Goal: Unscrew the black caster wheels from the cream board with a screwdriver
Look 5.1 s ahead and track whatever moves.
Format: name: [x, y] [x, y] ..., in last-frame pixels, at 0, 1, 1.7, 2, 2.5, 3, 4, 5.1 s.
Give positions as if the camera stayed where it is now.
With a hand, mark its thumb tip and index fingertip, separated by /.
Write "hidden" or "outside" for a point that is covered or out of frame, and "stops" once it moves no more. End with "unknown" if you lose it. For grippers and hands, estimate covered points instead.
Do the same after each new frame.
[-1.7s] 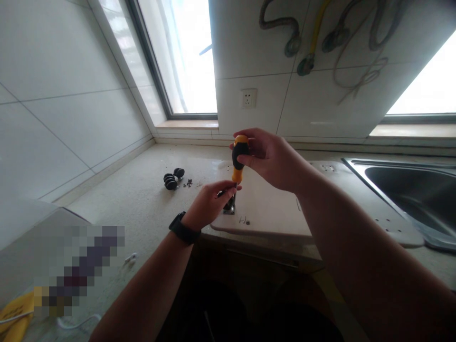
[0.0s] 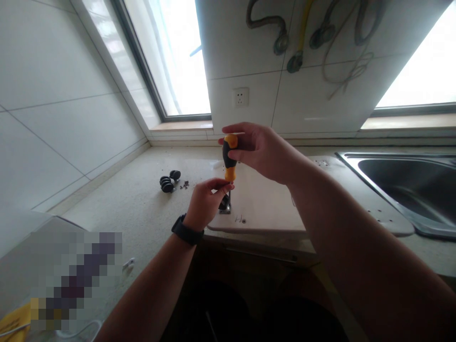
right hand: [225, 153]/[220, 135] [223, 155]/[221, 136] [230, 161]/[221, 138] [217, 162]/[227, 142] [214, 159]/[227, 143] [227, 153]/[222, 141] [227, 158]/[226, 135] [230, 160]/[223, 138]

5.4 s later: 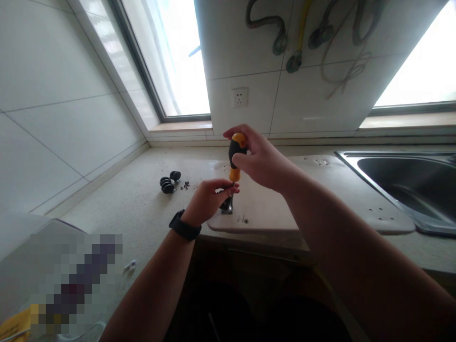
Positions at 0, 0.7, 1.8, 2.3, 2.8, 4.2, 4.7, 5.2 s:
yellow and black screwdriver: [235, 168] [233, 171] [242, 162] [286, 145] [291, 145] [292, 178] [274, 176] [268, 178]
small metal screw: hidden hidden hidden [235, 194] [241, 196] [187, 180] hidden hidden
left hand: [237, 189]/[240, 188] [242, 190]/[231, 192] [240, 187]/[241, 183] [233, 194]/[234, 186] [240, 200]/[241, 197] [188, 178]/[188, 182] [208, 172]/[212, 178] [216, 176]/[220, 180]
right hand: [233, 159]/[224, 139] [219, 163]/[233, 149] [236, 149]/[238, 132] [285, 114]/[297, 107] [294, 111]/[305, 106] [293, 157]/[305, 153] [276, 157]/[289, 151] [268, 159]/[282, 152]

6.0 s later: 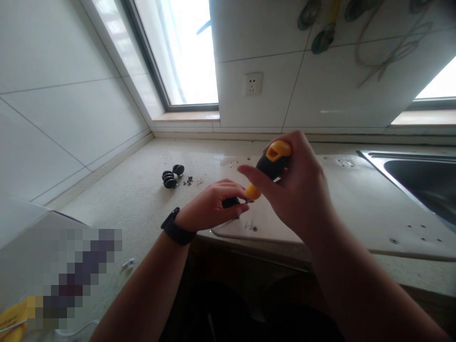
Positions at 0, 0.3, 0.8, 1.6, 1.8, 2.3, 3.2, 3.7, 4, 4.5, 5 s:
yellow and black screwdriver: [258, 185] [243, 183] [240, 181] [235, 178] [236, 175] [235, 178] [238, 178] [235, 181] [235, 180] [231, 185] [238, 181]
left hand: [249, 209]/[253, 204] [245, 209]/[251, 205] [246, 207]/[244, 203] [250, 207]/[236, 201] [250, 209]/[235, 199] [245, 198]/[249, 194] [247, 216]/[240, 168] [239, 188]/[239, 165] [238, 187]/[243, 159] [243, 190]/[235, 169] [244, 192]/[241, 166]
right hand: [241, 170]/[269, 158] [221, 174]/[246, 154] [226, 184]/[232, 127] [220, 169]/[225, 138] [226, 164]/[228, 130] [235, 173]/[242, 143] [231, 177]/[232, 162] [230, 207]/[234, 197] [233, 204]/[232, 204] [232, 208]/[233, 205] [233, 209]/[234, 206]

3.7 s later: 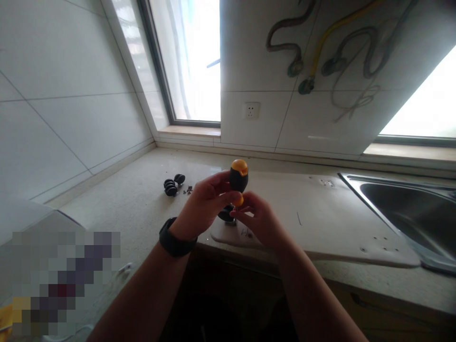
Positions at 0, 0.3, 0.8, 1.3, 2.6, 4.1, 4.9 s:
yellow and black screwdriver: [238, 191] [238, 190] [234, 193] [240, 191] [247, 186] [332, 189] [337, 199]
small metal screw: hidden hidden hidden hidden hidden [234, 196] [187, 189]
left hand: [243, 195]/[243, 178] [243, 194]/[246, 174] [246, 197]/[240, 181] [246, 199]/[244, 179] [249, 198]/[249, 179] [230, 196]/[229, 197] [189, 188]/[188, 187]
right hand: [231, 213]/[235, 204] [234, 211]/[233, 211] [232, 214]/[234, 212] [233, 215]/[234, 212] [240, 210]/[235, 208] [292, 196]/[295, 192] [292, 221]/[291, 215]

